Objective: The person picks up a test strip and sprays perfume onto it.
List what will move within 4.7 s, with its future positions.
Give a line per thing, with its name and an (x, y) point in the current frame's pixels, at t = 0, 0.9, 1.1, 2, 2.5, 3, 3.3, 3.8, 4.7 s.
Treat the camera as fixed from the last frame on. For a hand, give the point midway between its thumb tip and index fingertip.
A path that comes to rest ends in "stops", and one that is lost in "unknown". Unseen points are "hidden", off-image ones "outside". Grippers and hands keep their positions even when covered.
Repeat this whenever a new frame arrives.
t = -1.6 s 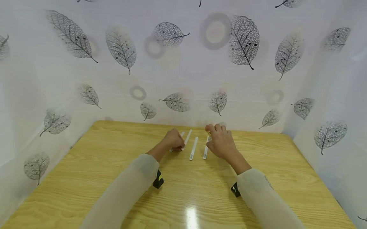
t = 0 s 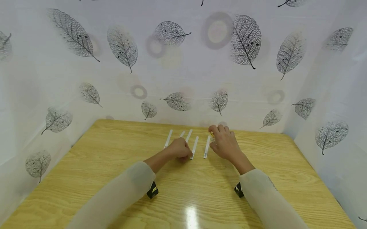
white paper test strip: (194, 148) (195, 147) (194, 147) (195, 147) (195, 147) (194, 146) (194, 146) (194, 144) (197, 140)
left hand: (191, 157) (192, 158) (192, 158) (189, 154) (189, 154) (189, 154) (189, 153) (190, 151) (193, 148)

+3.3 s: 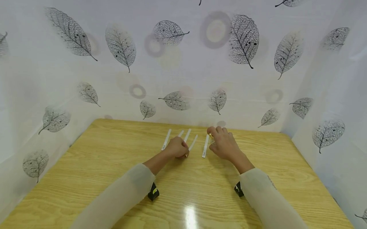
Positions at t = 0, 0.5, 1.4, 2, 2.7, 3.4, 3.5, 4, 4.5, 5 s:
white paper test strip: (192, 146) (193, 143) (195, 140) (198, 141) stops
left hand: (188, 152) (189, 150) (191, 147) (194, 148) stops
right hand: (210, 139) (210, 138) (208, 134) (207, 131) stops

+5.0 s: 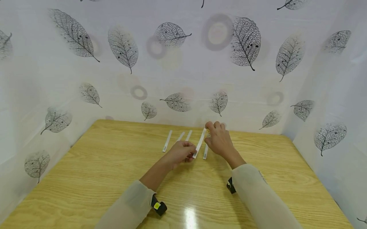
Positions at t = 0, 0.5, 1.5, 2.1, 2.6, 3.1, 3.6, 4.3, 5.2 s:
glass perfume bottle with gold sprayer: (208, 133) (209, 134) (210, 135) (212, 135) (213, 136) (215, 136) (217, 137) (217, 137) (220, 138)
left hand: (196, 150) (195, 150) (192, 147) (193, 146) (192, 147) (195, 148) (203, 155) (206, 157) (205, 158)
right hand: (206, 133) (207, 133) (209, 134) (210, 135) (212, 136) (213, 137) (214, 136) stops

